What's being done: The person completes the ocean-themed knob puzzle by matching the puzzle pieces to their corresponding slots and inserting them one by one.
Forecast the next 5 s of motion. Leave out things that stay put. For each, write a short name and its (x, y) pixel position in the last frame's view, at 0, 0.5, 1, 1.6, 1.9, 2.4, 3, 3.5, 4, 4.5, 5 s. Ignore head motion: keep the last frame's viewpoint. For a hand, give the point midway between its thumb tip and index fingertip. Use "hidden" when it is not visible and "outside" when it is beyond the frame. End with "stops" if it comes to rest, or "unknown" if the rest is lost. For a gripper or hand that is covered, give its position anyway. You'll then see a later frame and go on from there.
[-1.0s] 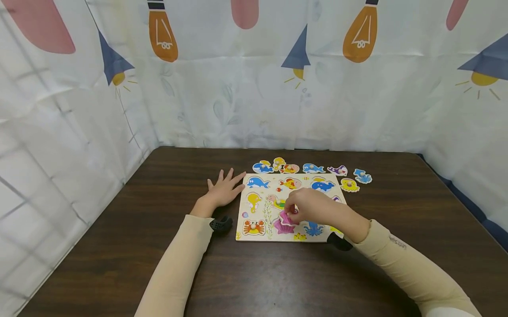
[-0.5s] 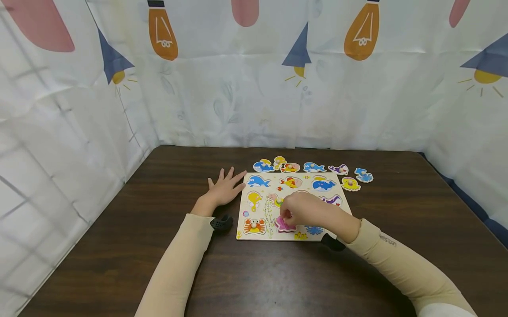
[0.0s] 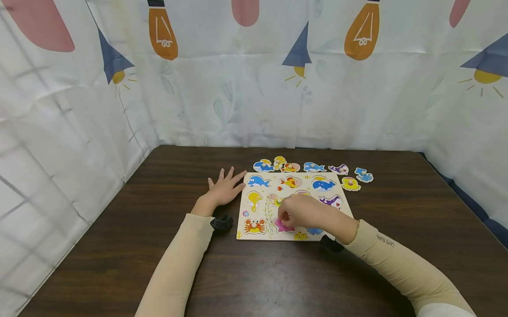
right hand: (274, 226) (274, 227) (288, 209) (331, 175) (341, 169) (346, 177) (346, 184) (344, 186) (346, 185) (348, 179) (337, 181)

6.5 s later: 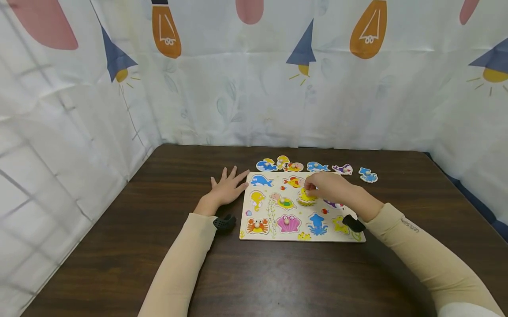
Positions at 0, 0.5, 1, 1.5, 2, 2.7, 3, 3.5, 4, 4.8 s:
right hand: (301, 197) (299, 201) (299, 201) (298, 200) (304, 190) (336, 166) (349, 160) (366, 163) (367, 173) (364, 174)

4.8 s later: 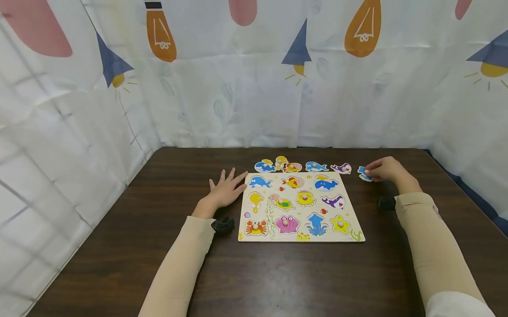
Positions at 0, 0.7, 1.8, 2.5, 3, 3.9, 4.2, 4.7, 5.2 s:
blue squid puzzle piece: (365, 173) (364, 175) (352, 175) (333, 191) (325, 214) (318, 226) stops
right hand: (363, 173) (361, 173) (347, 173) (329, 194) (318, 215) (309, 229) stops

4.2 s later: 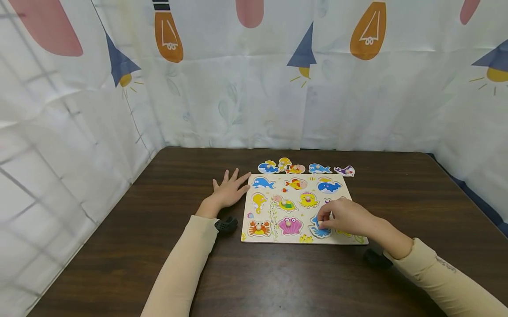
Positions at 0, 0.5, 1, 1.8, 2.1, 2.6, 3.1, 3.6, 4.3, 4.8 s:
right hand: (312, 229) (311, 228) (311, 228) (312, 227) (314, 228) (314, 227) (311, 228) (311, 228) (312, 228) (332, 187)

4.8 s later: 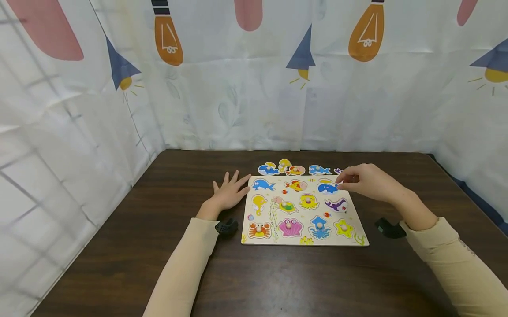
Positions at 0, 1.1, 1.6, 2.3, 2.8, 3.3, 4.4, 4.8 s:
purple shark puzzle piece: (339, 171) (345, 173) (344, 172) (344, 172) (346, 170) (348, 170) (335, 206) (335, 206)
right hand: (332, 188) (342, 170) (340, 174) (341, 176) (344, 173) (346, 174) (331, 209) (332, 210)

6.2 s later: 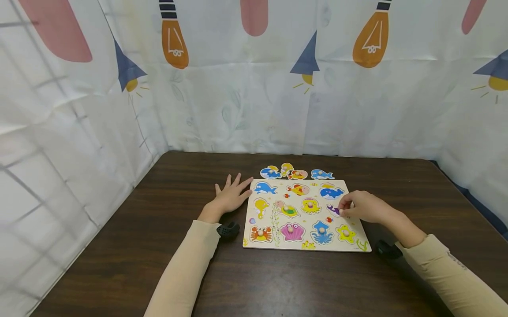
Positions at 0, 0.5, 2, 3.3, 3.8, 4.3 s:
right hand: (334, 216) (334, 217) (315, 168) (314, 175) stops

